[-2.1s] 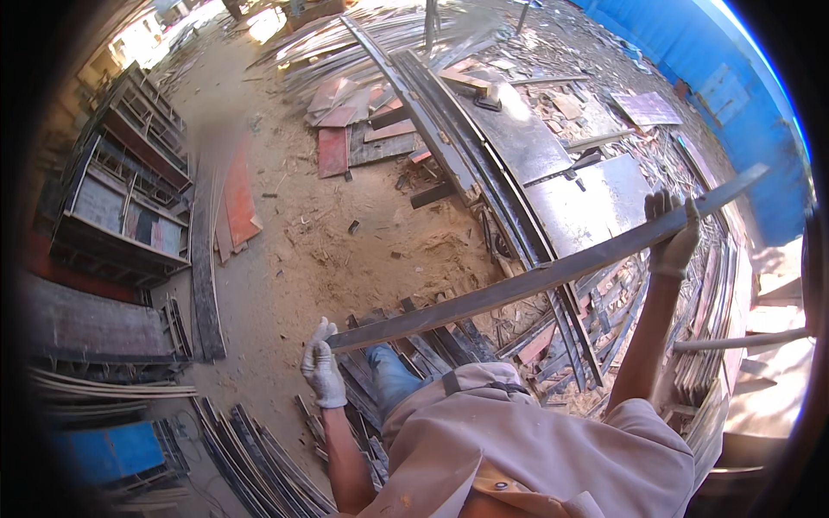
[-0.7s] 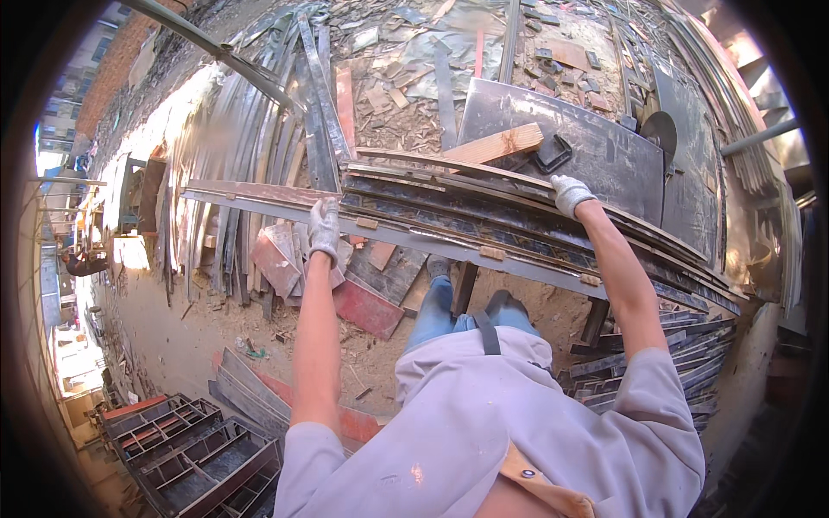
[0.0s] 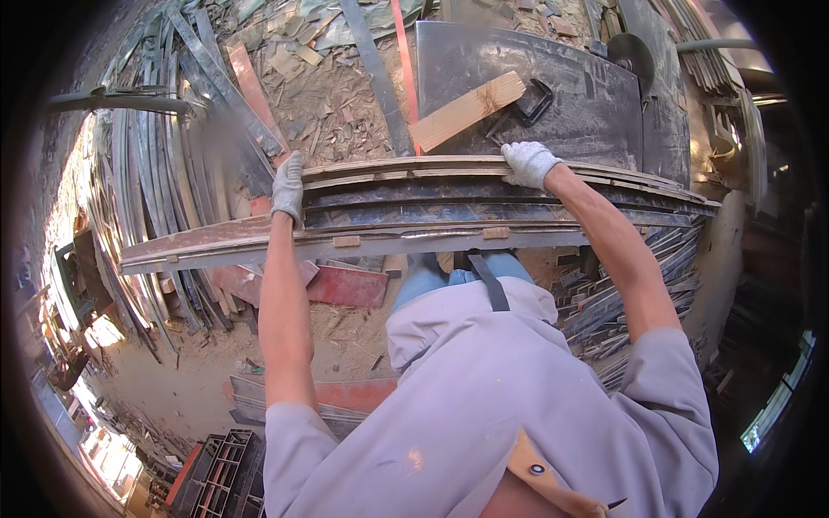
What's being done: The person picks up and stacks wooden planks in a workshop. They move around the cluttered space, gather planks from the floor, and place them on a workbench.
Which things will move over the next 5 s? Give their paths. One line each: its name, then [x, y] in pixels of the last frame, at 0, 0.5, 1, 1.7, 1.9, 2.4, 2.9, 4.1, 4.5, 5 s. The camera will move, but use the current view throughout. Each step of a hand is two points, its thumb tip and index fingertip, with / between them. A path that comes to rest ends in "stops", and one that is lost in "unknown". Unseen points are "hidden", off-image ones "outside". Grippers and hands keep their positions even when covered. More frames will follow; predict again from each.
bundle of long plywood strips: [486, 194] [490, 193] [475, 187] [467, 196] [464, 194] [471, 199] [477, 198] [474, 193] [457, 193] [441, 197]
left hand: [295, 156]/[295, 152] [296, 171]/[298, 190] [309, 177]/[292, 171] [301, 222]/[276, 191] [319, 219]/[288, 189] [291, 184]/[307, 180] [348, 204]/[328, 172] [315, 167]/[335, 169] [301, 164]/[324, 175] [301, 175]/[312, 186]
right hand: [507, 180]/[509, 158] [504, 208]/[500, 157] [509, 193]/[504, 167] [508, 198]/[504, 166] [509, 212]/[503, 158] [509, 206]/[499, 158] [511, 208]/[506, 157] [525, 205]/[514, 174] [505, 208]/[494, 171] [493, 210]/[482, 176]

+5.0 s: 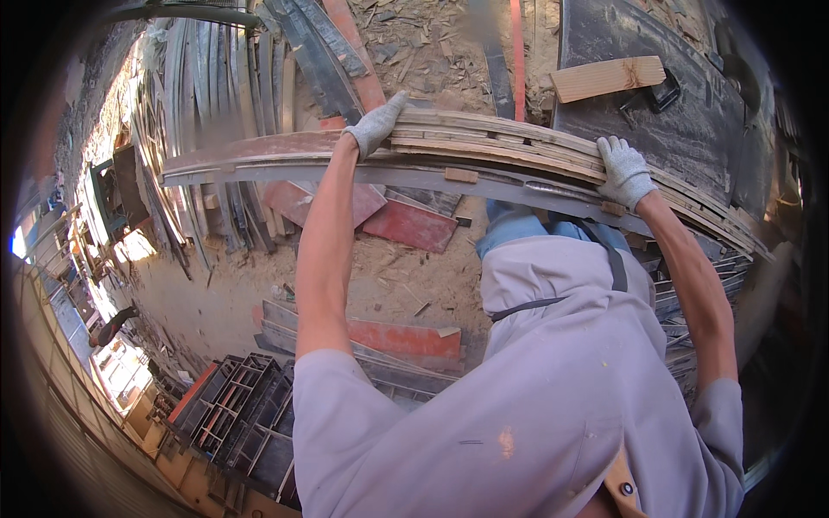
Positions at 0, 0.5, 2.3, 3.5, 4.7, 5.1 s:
bundle of long plywood strips: [557, 153] [535, 148] [673, 193] [688, 192] [705, 195] [704, 194]
left hand: [400, 96]/[406, 110] [367, 98]/[376, 110] [592, 214]/[628, 160] [590, 199]/[627, 146] [659, 199]/[695, 178] [662, 200]/[697, 177]
right hand: [605, 181]/[601, 143] [574, 169]/[567, 134] [630, 170]/[634, 150] [668, 225]/[693, 189] [737, 227]/[749, 211] [737, 225]/[750, 211]

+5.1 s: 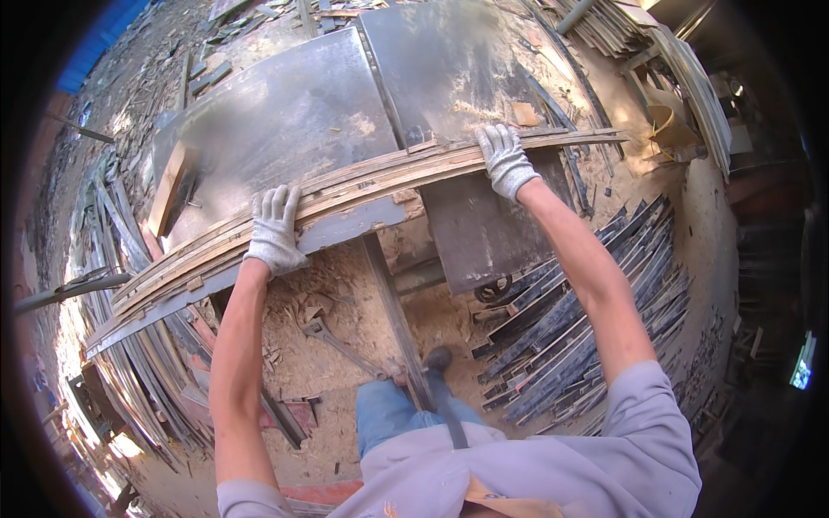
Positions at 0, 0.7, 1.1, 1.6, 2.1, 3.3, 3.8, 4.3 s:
bundle of long plywood strips: [356, 185] [336, 186] [278, 215] [266, 225] [262, 246] [284, 247] [283, 219] [295, 224]
bundle of short plywood offcuts: hidden [520, 151] [530, 190] [530, 197] [378, 133] [375, 145] stops
left hand: [298, 246]/[295, 183] [304, 251]/[295, 180] [306, 241]/[295, 172] [307, 257]/[294, 192] [313, 275]/[301, 213] [364, 189]/[352, 148] [211, 274]/[231, 253] [182, 194]/[211, 173]
right hand: [494, 164]/[480, 128] [492, 163]/[478, 129] [513, 199]/[500, 174] [528, 203]/[513, 177] [326, 139]/[319, 128] [504, 109]/[503, 126] [516, 78]/[514, 99] [570, 240]/[555, 258]

